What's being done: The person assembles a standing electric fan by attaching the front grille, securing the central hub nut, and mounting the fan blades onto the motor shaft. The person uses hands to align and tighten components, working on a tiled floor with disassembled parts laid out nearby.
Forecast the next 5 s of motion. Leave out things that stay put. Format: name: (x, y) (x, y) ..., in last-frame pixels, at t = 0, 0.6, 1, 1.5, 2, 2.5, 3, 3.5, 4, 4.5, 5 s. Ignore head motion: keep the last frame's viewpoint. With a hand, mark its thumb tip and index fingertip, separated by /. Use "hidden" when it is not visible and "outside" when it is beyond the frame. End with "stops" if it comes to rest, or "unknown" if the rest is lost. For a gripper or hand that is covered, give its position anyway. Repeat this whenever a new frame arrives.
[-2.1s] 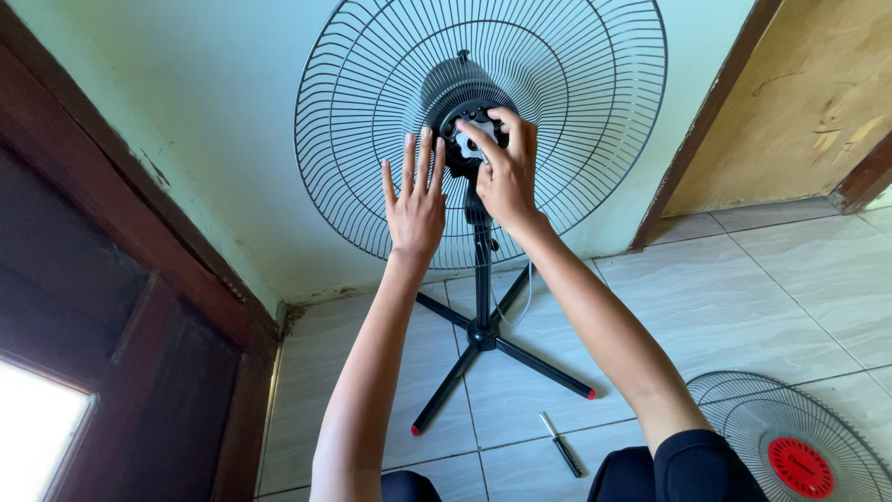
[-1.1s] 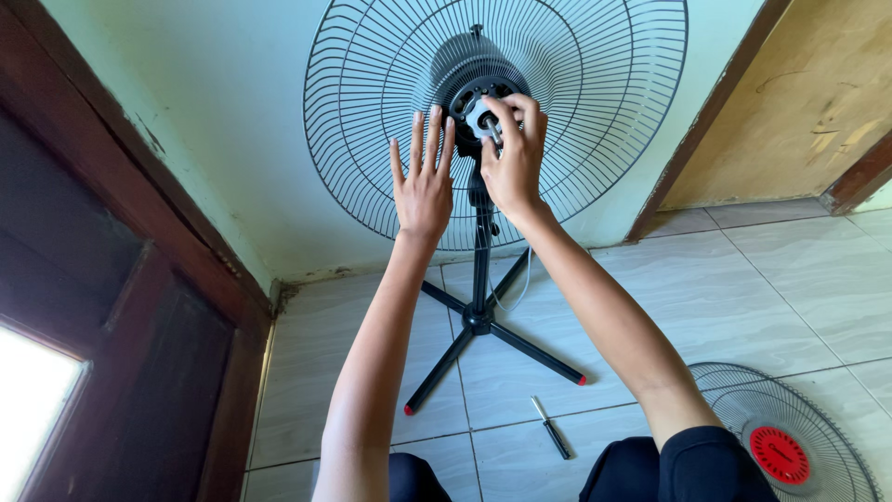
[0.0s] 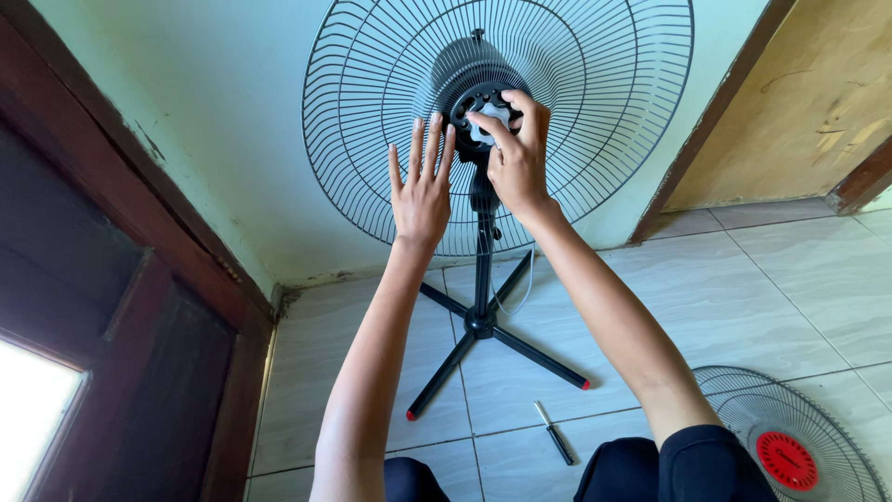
black wire rear fan grille: (491, 110) (491, 113) (491, 115) (491, 114) (489, 117) (492, 116) (492, 114) (492, 118) (486, 123) stops
white plastic grille lock nut: (489, 123) (491, 127) (490, 127) (490, 128) (488, 130) (488, 133) (492, 137) (487, 139) (483, 140) stops
left hand: (424, 179)/(453, 126) (429, 178)/(454, 129) (428, 180)/(454, 131) (433, 179)/(455, 131) (433, 181)/(452, 132) (448, 180)/(451, 136) (450, 185)/(449, 137) (452, 188)/(446, 144) (453, 186)/(446, 146) (449, 189)/(444, 148) (446, 191)/(440, 149)
right hand: (502, 141)/(475, 114) (470, 135)/(510, 114) (504, 148)/(475, 121) (472, 140)/(509, 115) (470, 154)/(510, 113) (484, 147)/(492, 109) (480, 142)/(495, 107) (469, 146)/(506, 115) (483, 154)/(478, 118) (479, 154)/(479, 124) (463, 164)/(489, 119)

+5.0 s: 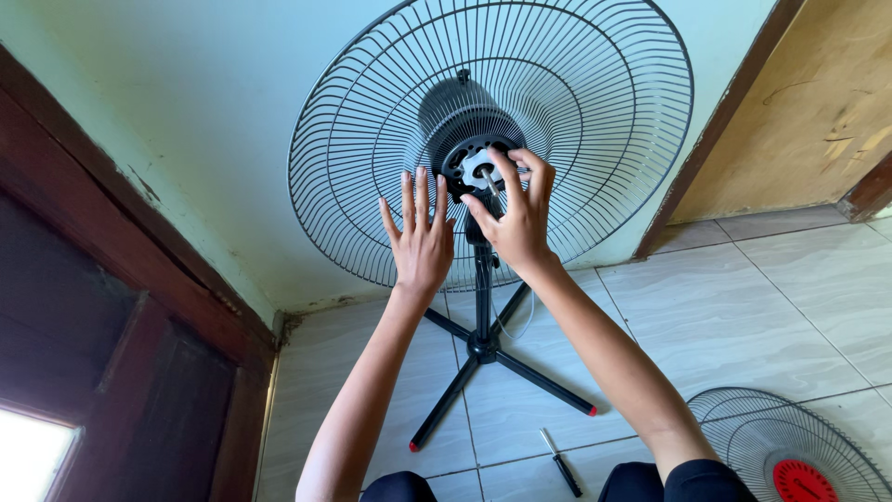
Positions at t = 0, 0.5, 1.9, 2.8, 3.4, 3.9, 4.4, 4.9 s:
black wire rear fan grille: (484, 152) (481, 150) (481, 151) (480, 159) (484, 156) (482, 152) (485, 154) (493, 173)
white plastic grille lock nut: (482, 170) (481, 167) (481, 167) (481, 167) (481, 167) (481, 167) (482, 167) (495, 183)
left hand: (448, 219)/(441, 178) (447, 220)/(440, 177) (326, 225)/(298, 196) (326, 232)/(295, 203) (328, 235)/(303, 208) (329, 237)/(313, 210) (339, 239)/(319, 216) (349, 279)/(311, 270)
right hand: (465, 197)/(492, 152) (526, 177)/(550, 143) (617, 139)/(627, 141) (617, 143)/(641, 141) (621, 149)/(654, 139) (500, 194)/(535, 156) (475, 183)/(479, 153) (480, 197)/(505, 167)

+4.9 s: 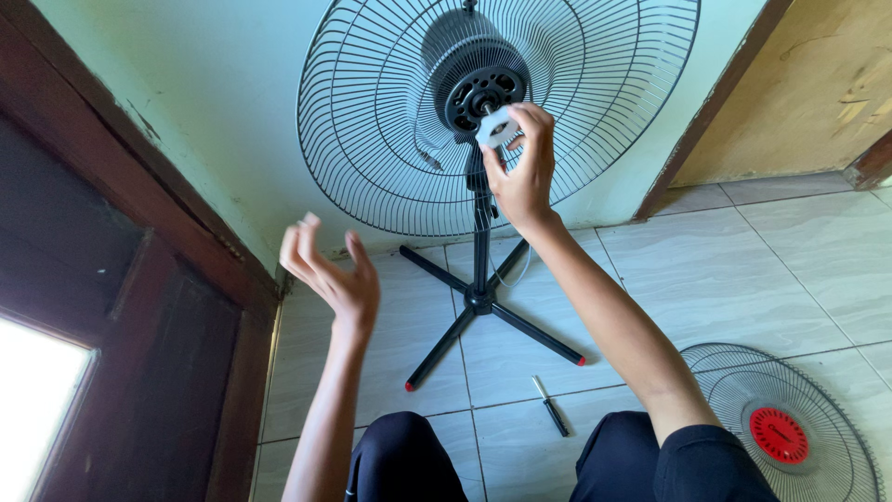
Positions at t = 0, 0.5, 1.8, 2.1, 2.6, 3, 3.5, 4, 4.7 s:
black wire rear fan grille: (489, 95) (489, 95) (489, 95) (489, 95) (489, 95) (489, 95) (489, 95) (515, 30) outside
white plastic grille lock nut: (499, 128) (591, 293) outside outside outside outside stops
left hand: (351, 225)/(312, 215) (570, 296)/(573, 279) outside outside outside outside/(751, 500) (524, 353)/(523, 340) (333, 179)/(289, 151) (262, 35)/(271, 34)
right hand: (483, 144)/(510, 110) (577, 306)/(607, 273) outside outside outside outside (663, 314)/(652, 302) (693, 62)/(720, 20) outside

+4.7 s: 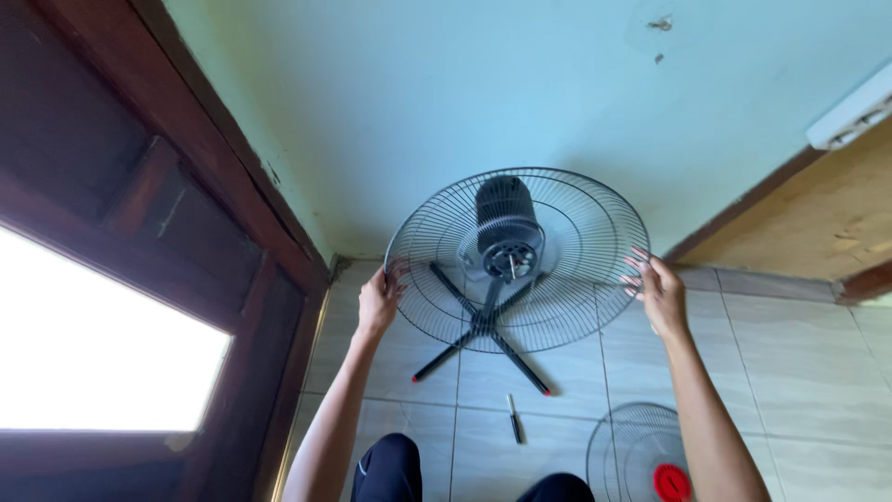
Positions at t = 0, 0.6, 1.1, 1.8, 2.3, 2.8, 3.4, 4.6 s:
black wire rear fan grille: (513, 259) (548, 264) (760, 395) hidden hidden hidden hidden outside
left hand: (395, 273)/(398, 263) (383, 263)/(388, 250) (392, 268)/(442, 281) outside outside outside outside outside
right hand: (645, 265)/(634, 253) (743, 280)/(718, 266) outside unknown

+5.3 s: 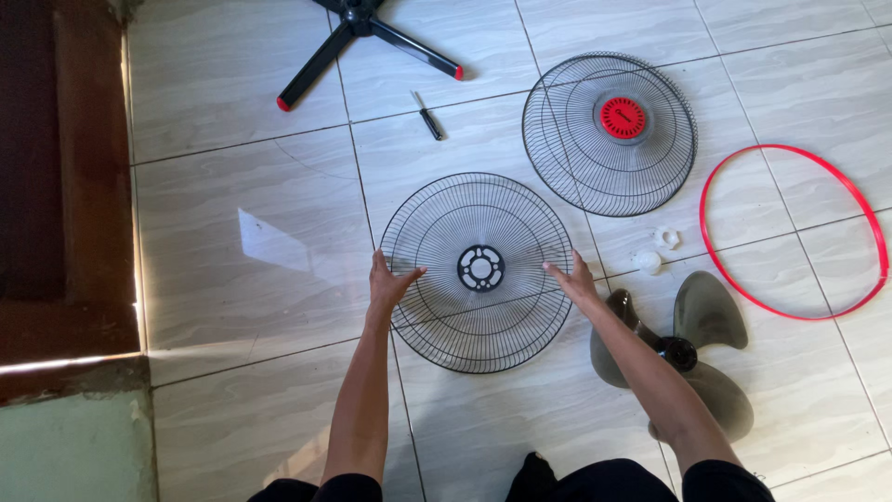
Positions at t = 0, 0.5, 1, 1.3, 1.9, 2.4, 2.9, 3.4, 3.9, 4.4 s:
black wire rear fan grille: (481, 269) (480, 267) (477, 264) (489, 235) stops
left hand: (425, 270)/(376, 251) (432, 273)/(380, 250) (428, 276)/(383, 257) (442, 277)/(429, 261) unknown
right hand: (545, 266)/(576, 250) (539, 269)/(574, 249) (548, 263)/(567, 255) (561, 278)/(555, 279) unknown

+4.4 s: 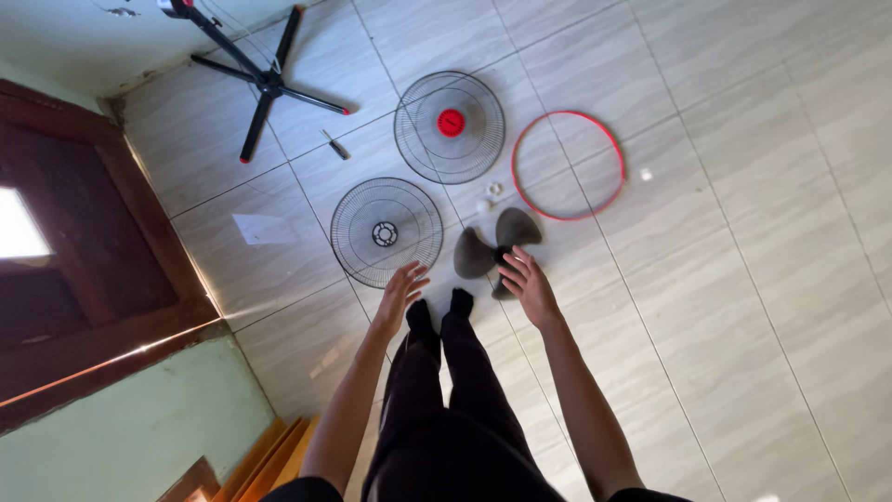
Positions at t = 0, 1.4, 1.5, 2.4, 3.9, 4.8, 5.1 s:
black wire rear fan grille: (386, 233) (403, 230) (404, 231) (352, 236) (104, 40) outside outside
left hand: (411, 270)/(419, 261) (350, 235)/(349, 239) (351, 235)/(348, 238) (220, 261)/(212, 255) outside/(20, 160) outside outside
right hand: (533, 256)/(515, 248) (442, 196)/(445, 202) (442, 195)/(445, 204) (439, 152)/(450, 158) outside outside outside

